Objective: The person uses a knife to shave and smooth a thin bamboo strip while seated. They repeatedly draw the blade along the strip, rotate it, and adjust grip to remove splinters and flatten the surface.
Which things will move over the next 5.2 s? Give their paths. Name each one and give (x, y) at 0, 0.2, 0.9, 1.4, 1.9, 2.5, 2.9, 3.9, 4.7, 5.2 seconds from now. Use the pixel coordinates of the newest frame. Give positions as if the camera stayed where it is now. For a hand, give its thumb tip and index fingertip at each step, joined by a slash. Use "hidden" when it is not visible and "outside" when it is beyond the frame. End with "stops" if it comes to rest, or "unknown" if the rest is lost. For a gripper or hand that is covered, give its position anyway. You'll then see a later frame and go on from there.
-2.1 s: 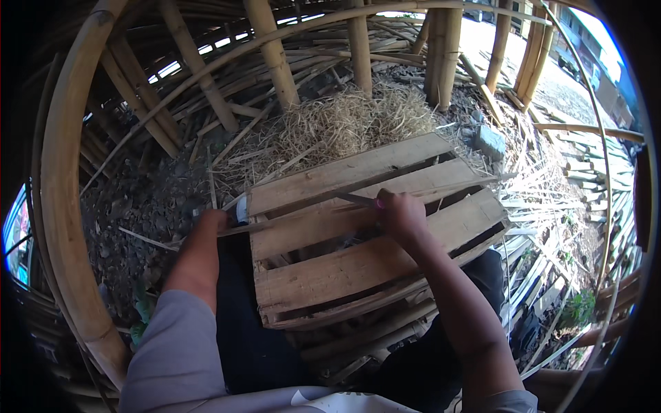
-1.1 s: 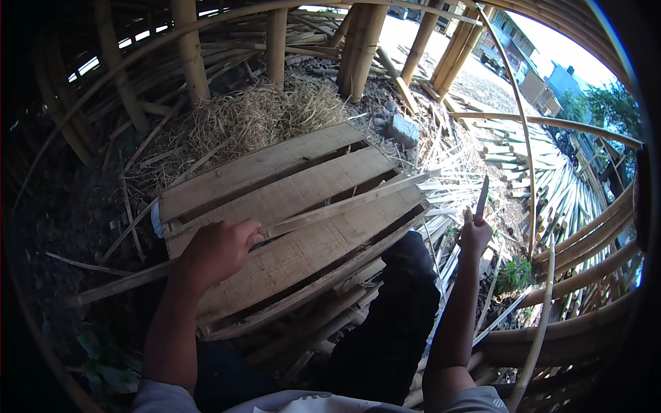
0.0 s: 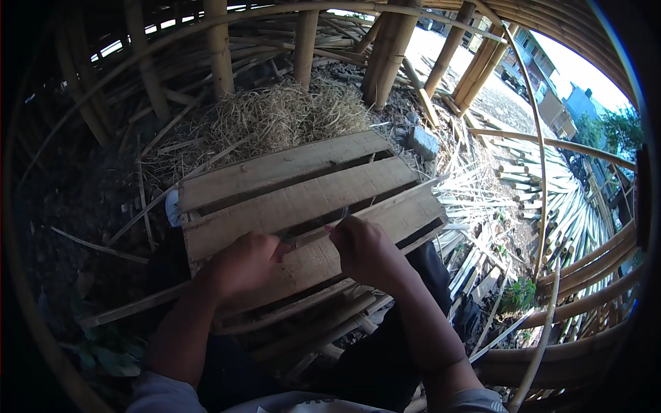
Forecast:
knife with pink handle: (342, 218) (301, 234) (352, 213) (319, 234) (333, 228) (336, 221) (303, 239) (292, 247) (310, 243) (371, 210)
thin flat bamboo strip: (288, 245) (287, 252) (292, 260) (295, 254) (295, 254) (292, 252) (292, 253) (298, 258) stops
left hand: (281, 249)/(271, 260) (285, 255)/(275, 268) (293, 260)/(283, 272) (291, 259)/(280, 272) (295, 255)/(284, 273) (293, 252)/(282, 271) (291, 252)/(280, 266) (300, 267)/(293, 267) (301, 265)/(289, 273) (303, 269)/(288, 280)
right hand: (334, 228)/(343, 231) (311, 246)/(322, 258) (353, 233)/(362, 242) (337, 246)/(349, 259) (339, 240)/(349, 252) (345, 235)/(356, 247) (324, 246)/(335, 258) (316, 257)/(333, 274) (324, 253)/(340, 268) (368, 229)/(383, 244)

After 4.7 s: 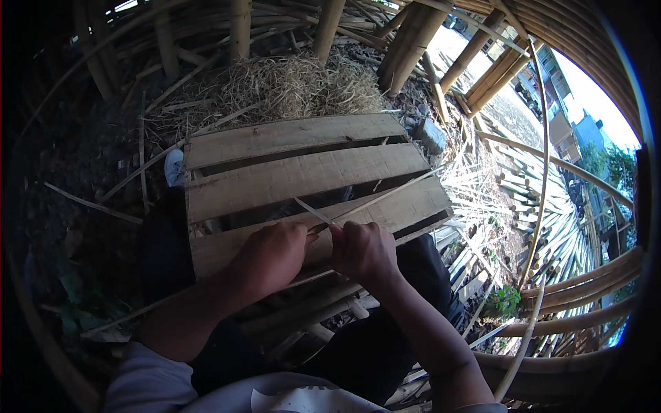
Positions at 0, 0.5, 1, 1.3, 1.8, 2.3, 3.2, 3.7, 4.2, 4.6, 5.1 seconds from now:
knife with pink handle: (321, 216) (386, 191) (322, 209) (330, 204) (340, 200) (352, 193) (353, 199) (352, 200) (355, 199) (366, 188) (342, 196)
thin flat bamboo strip: (308, 233) (312, 232) (296, 221) (296, 220) (298, 220) (299, 221) (297, 223) (299, 225) (299, 225) (303, 227) (307, 226)
left hand: (310, 238)/(295, 244) (313, 242)/(295, 251) (301, 229)/(281, 246) (303, 229)/(283, 247) (302, 229)/(281, 247) (302, 228)/(281, 246) (300, 229)/(281, 245) (302, 231)/(281, 245) (300, 228)/(280, 246) (296, 227)/(282, 245) (303, 226)/(285, 242)
right hand: (334, 228)/(348, 246) (380, 210)/(393, 228) (347, 216)/(360, 239) (343, 209)/(358, 228) (348, 210)/(363, 224) (358, 204)/(372, 219) (373, 206)/(387, 218) (375, 207)/(391, 217) (372, 208)/(389, 221) (360, 204)/(375, 222) (346, 210)/(358, 227)

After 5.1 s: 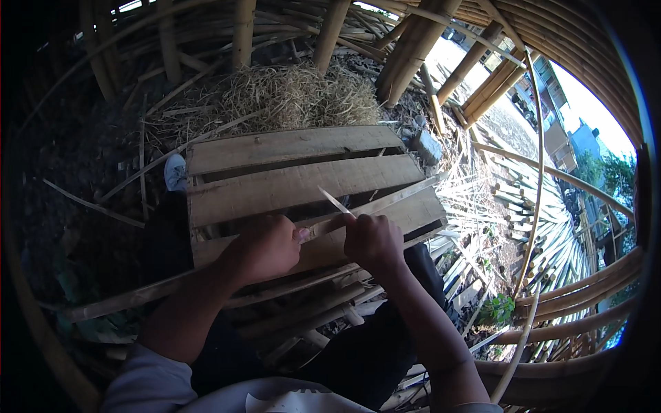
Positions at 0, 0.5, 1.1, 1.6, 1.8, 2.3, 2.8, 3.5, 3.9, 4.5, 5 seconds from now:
knife with pink handle: (340, 205) (349, 211) (362, 149) (380, 172) (396, 175) (391, 178) (381, 169) (283, 269) (378, 210) (356, 219) (326, 229)
thin flat bamboo strip: (306, 233) (306, 235) (275, 200) (262, 234) (263, 235) (264, 235) (262, 235) (223, 184) (230, 196) (237, 198) (236, 202)
left hand: (302, 233)/(284, 248) (304, 235)/(282, 253) (275, 207)/(261, 220) (256, 243)/(241, 249) (261, 244)/(245, 248) (258, 251)/(245, 249) (250, 252)/(254, 237) (221, 199)/(223, 183) (231, 208)/(233, 193) (234, 211)/(235, 193) (234, 213)/(236, 196)
right hand: (344, 219)/(355, 236) (356, 225)/(368, 243) (377, 164)/(375, 178) (390, 175)/(397, 199) (404, 178)/(413, 206) (385, 189)/(398, 216) (375, 184)/(378, 207) (320, 284)/(312, 273) (389, 232)/(396, 235) (365, 231)/(374, 237) (342, 241)/(353, 248)

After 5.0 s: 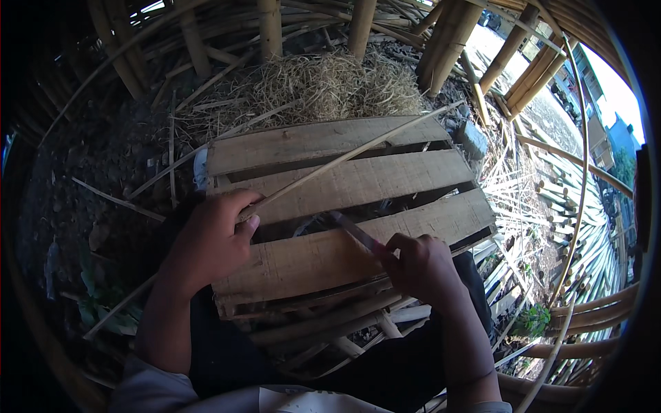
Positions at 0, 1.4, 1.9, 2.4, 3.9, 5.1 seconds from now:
knife with pink handle: (364, 237) (488, 183) (471, 177) (478, 188) (513, 179) (455, 188)
thin flat bamboo strip: (258, 206) (296, 233) (312, 245) (279, 184) (299, 218) (300, 239)
left hand: (256, 220)/(259, 199) (283, 246)/(273, 246) (308, 254)/(287, 262) (263, 197)/(252, 226) (281, 228)/(268, 245) (287, 252)/(265, 258)
right hand: (381, 252)/(392, 259) (494, 197)/(489, 203) (474, 189)/(478, 206) (491, 202)/(490, 196) (511, 199)/(509, 198) (461, 186)/(468, 217)

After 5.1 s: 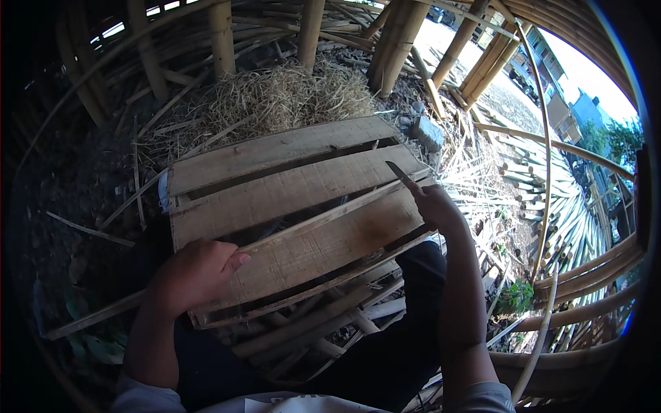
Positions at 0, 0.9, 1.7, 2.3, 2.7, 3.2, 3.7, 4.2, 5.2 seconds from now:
knife with pink handle: (406, 181) (385, 186) (401, 149) (369, 151) (366, 149) (350, 154) (352, 153) (366, 149) (331, 169)
thin flat bamboo strip: (256, 246) (255, 245) (245, 228) (245, 226) (244, 225) (244, 227) (249, 229) (250, 231) (248, 235)
left hand: (246, 258)/(227, 267) (243, 255)/(224, 264) (237, 235)/(221, 252) (237, 232)/(221, 254) (236, 229)/(219, 251) (240, 230)/(224, 252) (243, 231)/(227, 254) (243, 233)/(226, 262) (247, 235)/(229, 265)
right hand: (412, 178)/(423, 207) (396, 182)/(406, 209) (410, 157)/(412, 163) (378, 157)/(384, 163) (376, 151)/(382, 158) (369, 152)/(378, 161) (367, 152)/(375, 161) (369, 156)/(378, 162) (347, 168)/(355, 176)

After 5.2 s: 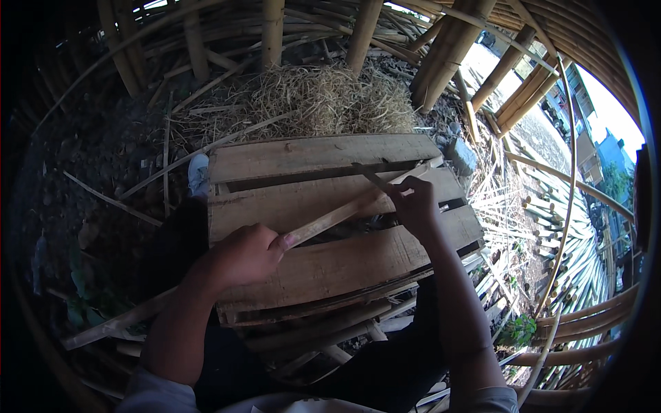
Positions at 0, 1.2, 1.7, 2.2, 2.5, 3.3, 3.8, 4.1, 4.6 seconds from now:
knife with pink handle: (379, 182) (389, 184) (367, 191) (392, 177) (406, 167) (347, 209) (450, 182) (440, 179) (424, 174)
thin flat bamboo strip: (294, 237) (300, 240) (302, 239) (313, 252) (323, 256) (337, 263) (337, 263) (337, 263) (324, 252)
left hand: (294, 238)/(269, 265) (301, 237)/(277, 263) (305, 237)/(282, 263) (322, 265)/(312, 249) (335, 283)/(325, 226) (369, 397)/(342, 367) (344, 271)/(331, 310) (325, 253)/(334, 268) (317, 266)/(304, 255)
right hand: (396, 184)/(401, 193) (403, 188)/(408, 197) (388, 194)/(394, 202) (392, 191)/(408, 194) (405, 186)/(408, 193) (369, 241)/(328, 241) (453, 200)/(424, 197) (442, 199)/(417, 202) (422, 198)/(415, 207)

